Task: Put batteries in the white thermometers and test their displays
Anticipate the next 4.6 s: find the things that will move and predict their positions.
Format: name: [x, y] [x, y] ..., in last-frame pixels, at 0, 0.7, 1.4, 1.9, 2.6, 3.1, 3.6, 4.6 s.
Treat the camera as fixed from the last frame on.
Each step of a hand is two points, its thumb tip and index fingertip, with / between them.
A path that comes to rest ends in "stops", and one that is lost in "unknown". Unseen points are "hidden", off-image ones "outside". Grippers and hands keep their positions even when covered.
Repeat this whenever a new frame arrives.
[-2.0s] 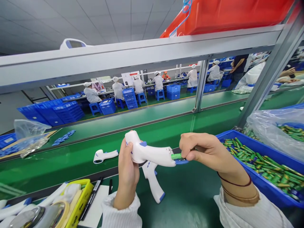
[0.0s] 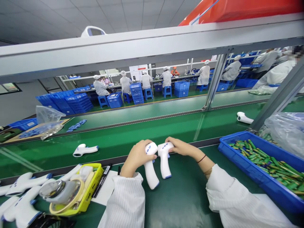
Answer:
white infrared thermometer: [150, 166] [164, 179] stops
white infrared thermometer: [164, 159] [166, 139] [173, 143] [172, 144] [169, 142] [147, 145] [142, 146] [146, 142]
white infrared thermometer: [244, 118] [244, 118] [244, 118] [244, 118] [244, 118] [244, 118] [244, 118] [189, 129]
left hand: [157, 156]/[156, 145] [173, 143]/[166, 128] [183, 151]/[172, 130] [181, 149]/[171, 130] [175, 144]/[166, 129] [140, 135]/[147, 130] unknown
right hand: [169, 150]/[166, 145] [175, 131]/[172, 127] [179, 131]/[176, 128] [179, 135]/[175, 128] [175, 138]/[172, 127] [159, 172]/[148, 156] [166, 159]/[155, 158] [183, 121]/[183, 122]

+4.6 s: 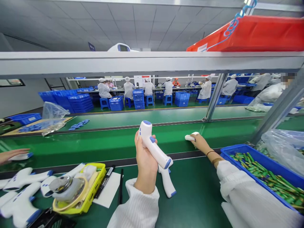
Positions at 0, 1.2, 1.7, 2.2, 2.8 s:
white infrared thermometer: [153, 146] [150, 154] [133, 145] stops
white infrared thermometer: [192, 137] [190, 142] [193, 149] [190, 153] [182, 150]
left hand: [140, 135]/[140, 130] [154, 145]/[149, 143] unknown
right hand: [187, 129]/[187, 130] [199, 125]/[192, 126] [192, 132]/[180, 132] [191, 137]/[179, 133] [186, 138]/[180, 134]

